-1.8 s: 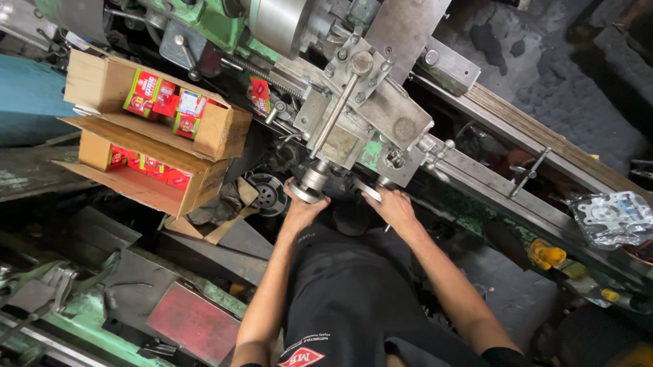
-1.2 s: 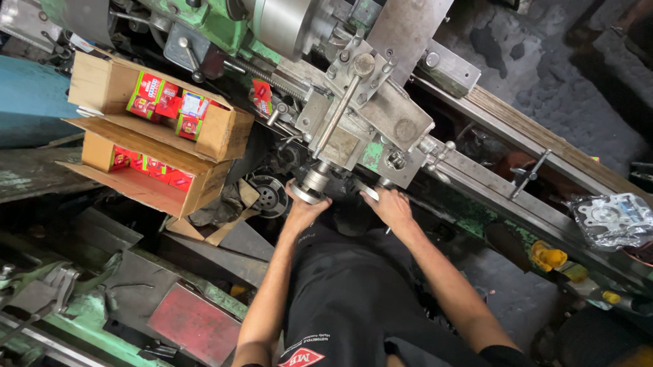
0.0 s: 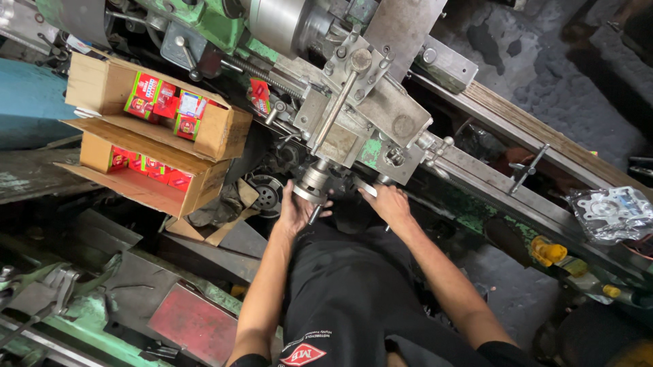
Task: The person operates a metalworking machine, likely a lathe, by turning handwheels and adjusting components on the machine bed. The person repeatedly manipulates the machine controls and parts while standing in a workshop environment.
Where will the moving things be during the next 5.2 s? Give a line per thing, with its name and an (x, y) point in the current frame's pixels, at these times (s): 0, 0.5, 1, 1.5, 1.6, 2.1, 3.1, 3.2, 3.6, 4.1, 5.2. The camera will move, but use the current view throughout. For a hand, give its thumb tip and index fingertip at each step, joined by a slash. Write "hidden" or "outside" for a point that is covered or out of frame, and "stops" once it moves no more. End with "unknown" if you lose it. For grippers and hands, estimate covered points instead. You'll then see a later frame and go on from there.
left hand: (289, 176)/(324, 177) (325, 200)/(299, 178) (312, 196)/(300, 174) (329, 200)/(296, 181) (330, 200)/(297, 182) (328, 201)/(304, 185) (322, 205)/(308, 186) (322, 205)/(307, 185) (317, 210)/(291, 180) (296, 189)/(290, 175) (319, 190)/(298, 180)

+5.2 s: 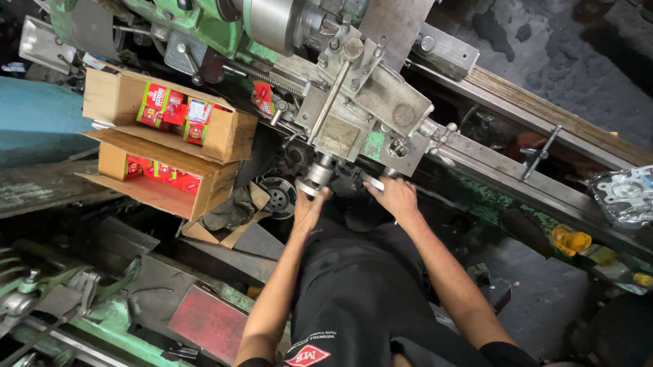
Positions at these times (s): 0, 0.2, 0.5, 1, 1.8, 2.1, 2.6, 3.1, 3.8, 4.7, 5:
left hand: (326, 187)/(305, 179) (305, 179)/(329, 187) (315, 191)/(322, 205) (311, 192)/(315, 203) (312, 190)/(316, 201) (312, 190)/(317, 199) (313, 190)/(315, 197) (320, 191)/(311, 175) (304, 178)/(306, 170) (330, 196)/(303, 175) (335, 205)/(318, 179)

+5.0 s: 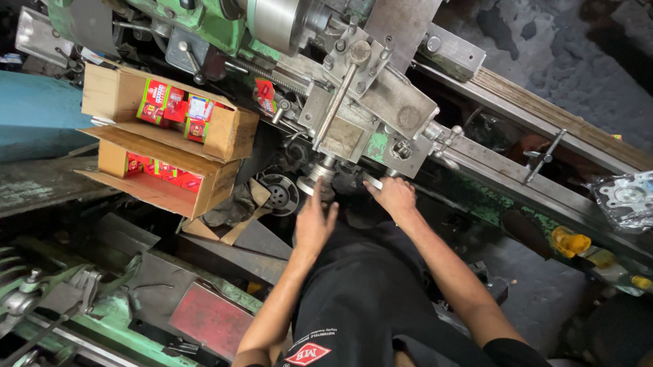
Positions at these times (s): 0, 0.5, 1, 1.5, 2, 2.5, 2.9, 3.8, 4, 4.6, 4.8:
left hand: (337, 206)/(320, 179) (339, 211)/(346, 203) (333, 212)/(342, 204) (300, 193)/(294, 175) (300, 193)/(299, 174) (305, 192)/(307, 173) (317, 192)/(317, 181) (332, 200)/(340, 193) (331, 203)/(339, 199) (307, 195)/(308, 194) (332, 203)/(329, 196)
right hand: (365, 184)/(381, 187) (366, 184)/(382, 187) (367, 185)/(381, 186) (365, 184)/(381, 186) (365, 184)/(381, 184) (321, 207)/(328, 190) (313, 199)/(316, 188) (304, 187)/(306, 182) (302, 185)/(302, 181) (374, 203)/(380, 191) (391, 197)/(399, 186)

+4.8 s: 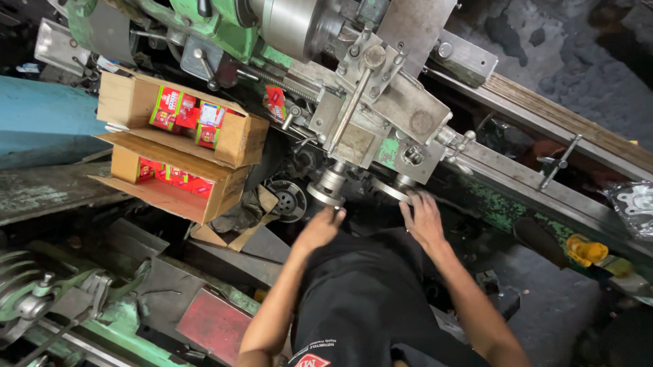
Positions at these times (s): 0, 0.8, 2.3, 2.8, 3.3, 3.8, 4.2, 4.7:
left hand: (341, 209)/(338, 202) (331, 204)/(334, 193) (319, 201)/(308, 179) (310, 203)/(310, 180) (310, 201)/(314, 182) (311, 204)/(317, 183) (310, 206)/(317, 180) (315, 207)/(323, 187)
right hand: (401, 203)/(409, 192) (396, 201)/(407, 196) (321, 201)/(335, 173) (321, 201)/(336, 176) (321, 202)/(342, 177) (317, 199)/(343, 179) (317, 200)/(345, 179) (320, 202)/(352, 177)

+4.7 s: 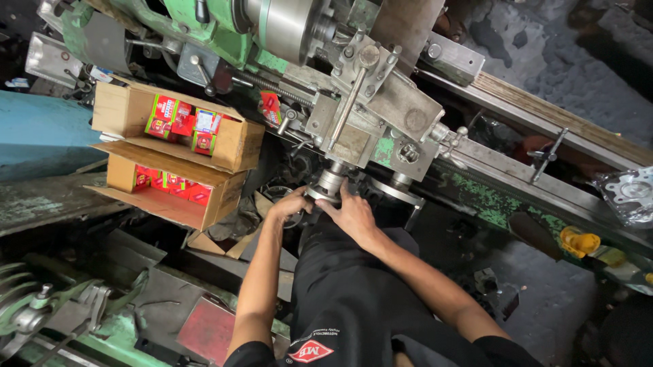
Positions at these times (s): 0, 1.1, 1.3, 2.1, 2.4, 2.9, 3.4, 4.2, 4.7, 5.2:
left hand: (313, 209)/(321, 190) (325, 206)/(335, 192) (327, 198)/(336, 184) (337, 183)/(336, 178) (342, 187)/(341, 181) (344, 198)/(299, 180) (333, 192)/(306, 176) (319, 187)/(307, 173) (312, 182)/(322, 180) (301, 175)/(340, 187)
right hand: (319, 204)/(349, 178) (322, 203)/(317, 186) (318, 200)/(314, 184) (306, 191)/(309, 177) (305, 188)/(308, 175) (369, 192)/(370, 182) (414, 202)/(419, 190) stops

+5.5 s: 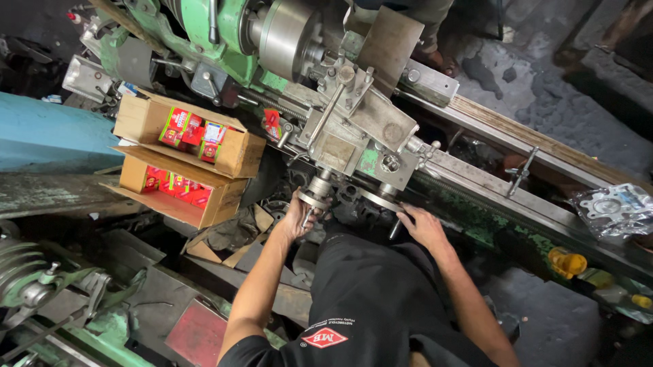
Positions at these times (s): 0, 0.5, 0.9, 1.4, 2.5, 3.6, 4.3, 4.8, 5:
left hand: (299, 181)/(333, 199) (301, 179)/(326, 197) (302, 179)/(326, 197) (296, 180)/(328, 195) (310, 178)/(328, 196) (325, 202)/(305, 189) (332, 207)/(305, 187) (331, 206)/(310, 188) (331, 208)/(319, 187)

